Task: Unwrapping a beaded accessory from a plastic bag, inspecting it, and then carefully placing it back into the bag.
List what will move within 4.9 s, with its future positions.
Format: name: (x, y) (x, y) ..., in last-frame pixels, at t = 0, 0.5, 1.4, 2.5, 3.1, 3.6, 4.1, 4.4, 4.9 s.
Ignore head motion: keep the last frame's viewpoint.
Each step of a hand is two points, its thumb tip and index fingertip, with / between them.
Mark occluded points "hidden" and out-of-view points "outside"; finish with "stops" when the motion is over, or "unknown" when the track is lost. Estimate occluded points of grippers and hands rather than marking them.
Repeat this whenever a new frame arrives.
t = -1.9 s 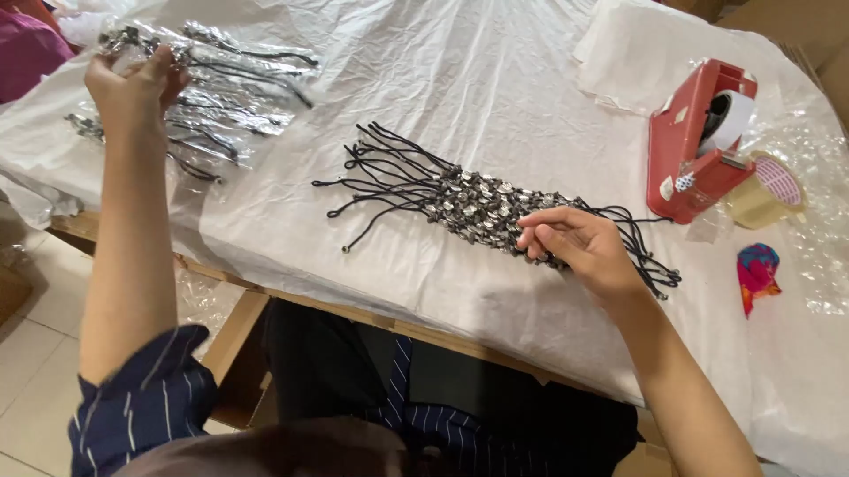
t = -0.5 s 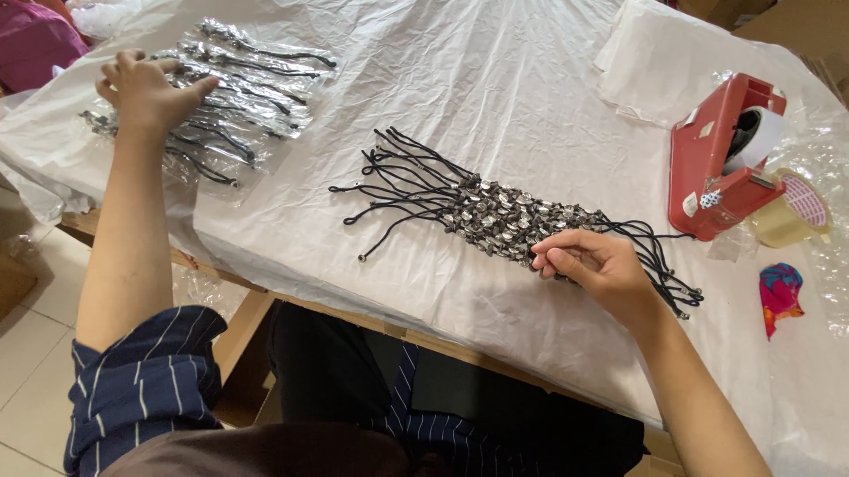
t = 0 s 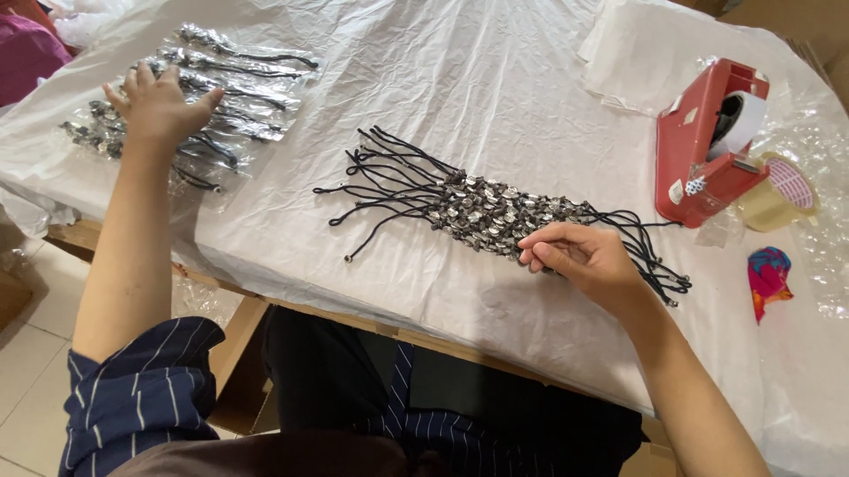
black cord necklace with silver beads: hidden hidden hidden hidden hidden (563, 203) (571, 201) (576, 180) (576, 176)
left hand: (225, 91)/(176, 66) (244, 100)/(169, 62) (230, 76)/(202, 73) (269, 54)/(256, 62) (284, 27)/(287, 24) (548, 192)/(551, 180) (569, 219)/(569, 208) (554, 195)/(563, 176) (546, 182)/(549, 177)
right hand: (535, 250)/(523, 248) (543, 243)/(530, 242) (561, 229)/(548, 229) (576, 217)/(561, 218) (609, 206)/(612, 197) (605, 209)/(612, 206) (658, 182)/(656, 188) (719, 174)/(716, 177) (725, 173)/(721, 176)

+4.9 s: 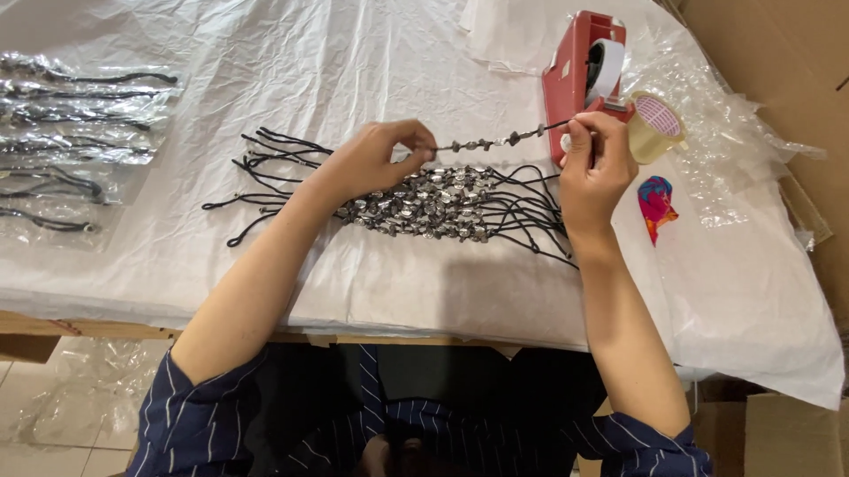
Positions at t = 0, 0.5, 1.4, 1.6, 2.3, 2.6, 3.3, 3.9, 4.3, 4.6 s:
black cord necklace with silver beads: (458, 146) (454, 113) (543, 148) (556, 130) (398, 134) (375, 131) (424, 163) (436, 171) (470, 180) (465, 182)
left hand: (432, 157)/(436, 151) (409, 109)/(414, 93) (411, 170)/(420, 169) (404, 116)/(413, 98) (262, 21)/(290, 16) (232, 23)/(236, 3) (314, 51)/(313, 26) (427, 132)/(430, 110) (465, 178)/(471, 167) (465, 184)/(471, 174)
right hand: (581, 118)/(579, 121) (587, 122)/(589, 121) (695, 110)/(687, 111) (707, 107)/(702, 108) (521, 164)/(523, 164) (548, 129)/(549, 133) (607, 112)/(611, 102) (491, 162)/(496, 147) (471, 184)/(481, 172) (467, 186)/(474, 174)

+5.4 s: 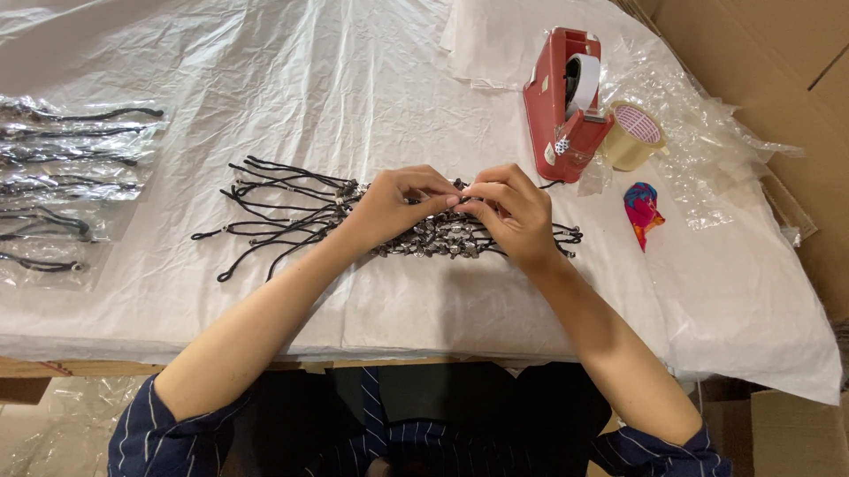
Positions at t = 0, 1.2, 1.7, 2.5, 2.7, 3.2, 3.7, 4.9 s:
left hand: (457, 203)/(462, 195) (454, 219)/(461, 207) (451, 215)/(458, 209) (449, 221)/(456, 206) (451, 222)/(459, 210) (451, 210)/(454, 200) (449, 209)/(454, 202) (447, 200)/(451, 190)
right hand: (459, 200)/(462, 190) (450, 213)/(455, 211) (447, 216)/(449, 211) (458, 208)/(459, 209) (458, 206)/(458, 208) (454, 203)/(454, 196) (452, 208)/(453, 199) (454, 201)/(456, 186)

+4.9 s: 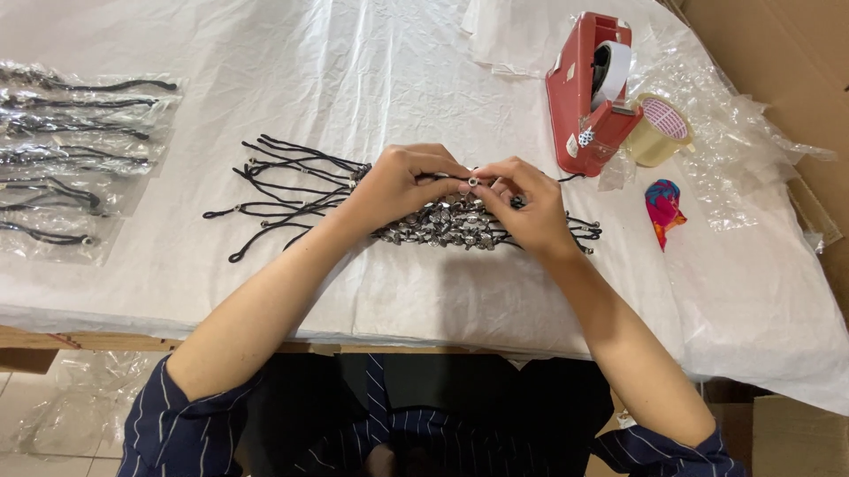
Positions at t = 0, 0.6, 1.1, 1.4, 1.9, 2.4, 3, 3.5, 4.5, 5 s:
left hand: (468, 188)/(472, 177) (462, 171)/(464, 166) (459, 171)/(461, 166) (465, 182)/(467, 176) (470, 189)/(473, 177) (467, 193)/(468, 183) (471, 189)/(473, 181) (467, 189)/(472, 181) (475, 193)/(475, 185) (451, 184)/(449, 172)
right hand: (473, 189)/(476, 174) (477, 182)/(476, 173) (472, 188)/(471, 178) (471, 189)/(471, 174) (474, 187)/(476, 177) (475, 187)/(475, 183) (474, 185)/(474, 179) (473, 188)/(474, 176) (470, 192)/(471, 174) (553, 146)/(565, 139)

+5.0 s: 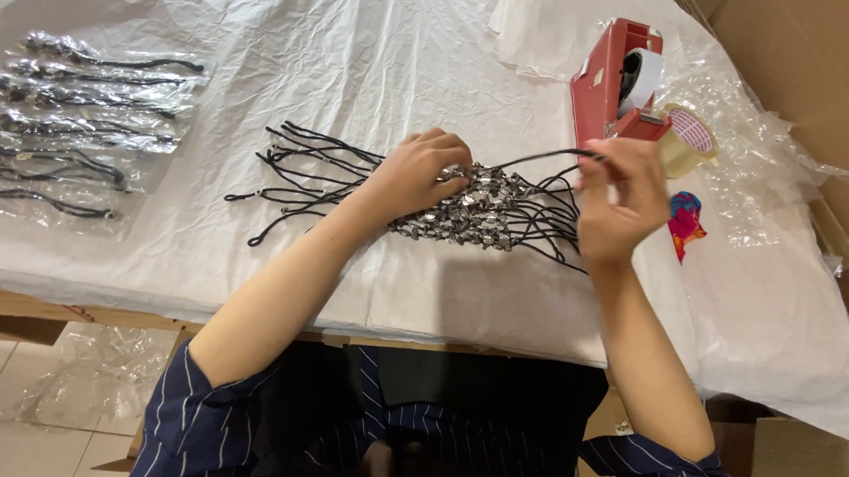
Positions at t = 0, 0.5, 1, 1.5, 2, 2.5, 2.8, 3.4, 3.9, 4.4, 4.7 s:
black cord necklace with silver beads: (486, 172) (507, 153) (534, 175) (522, 138) (521, 132) (462, 139) (491, 191) (674, 205) (766, 213) (818, 180) (687, 174)
empty clear plastic bag: hidden hidden hidden hidden hidden hidden hidden hidden (765, 187) outside (669, 114)
left hand: (472, 183)/(470, 172) (476, 146)/(469, 110) (484, 202)/(498, 171) (468, 146)/(484, 121) (460, 133)/(469, 116) (441, 110)/(457, 105) (486, 165)/(508, 167) (505, 191)/(526, 153) (496, 206)/(498, 186) (491, 203)/(493, 191) (495, 176)/(508, 170)
right hand: (583, 152)/(594, 145) (682, 125)/(683, 123) (704, 120)/(703, 121) (687, 118)/(687, 116) (681, 118)/(681, 116) (555, 171)/(555, 153) (501, 197)/(516, 128) (663, 133)/(638, 111) (744, 214)/(766, 223) (811, 166)/(831, 157) (668, 141)/(661, 137)

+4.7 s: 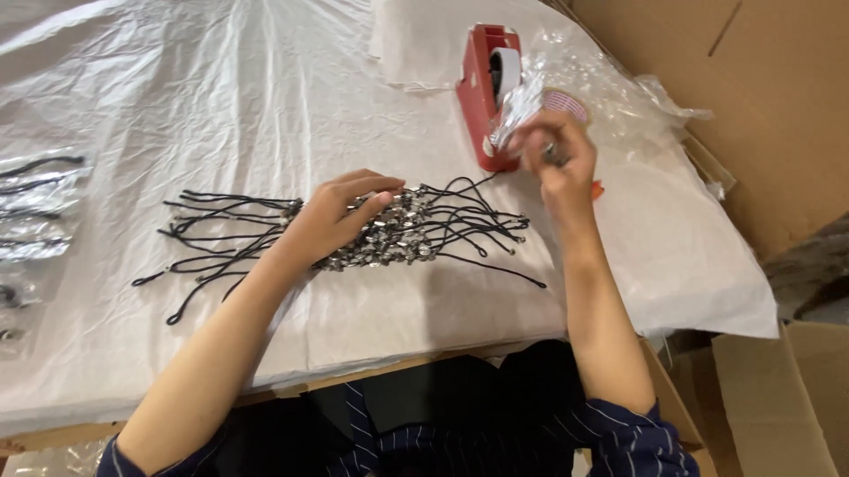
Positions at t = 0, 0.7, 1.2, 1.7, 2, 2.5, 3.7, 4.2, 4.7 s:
black cord necklace with silver beads: (552, 154) (472, 230) (546, 134) (565, 149) (530, 153) (434, 224) (443, 208) (444, 215) (443, 228)
empty clear plastic bag: (521, 106) (383, 198) (406, 132) (471, 172) (385, 157) (319, 124) (333, 136) (295, 134) (269, 143)
left hand: (391, 196)/(405, 187) (309, 129)/(324, 105) (299, 118)/(304, 119) (403, 239)/(419, 194) (386, 189)/(399, 166) (350, 150)/(346, 138) (395, 185)/(383, 169) (385, 180)/(373, 172) (334, 136)/(334, 146)
right hand: (527, 130)/(523, 127) (439, 241)/(434, 248) (518, 113)/(523, 111) (570, 104)/(568, 96) (526, 112)/(525, 90) (399, 211)/(386, 207) (404, 199)/(402, 189) (406, 206)/(409, 183) (423, 229)/(425, 218)

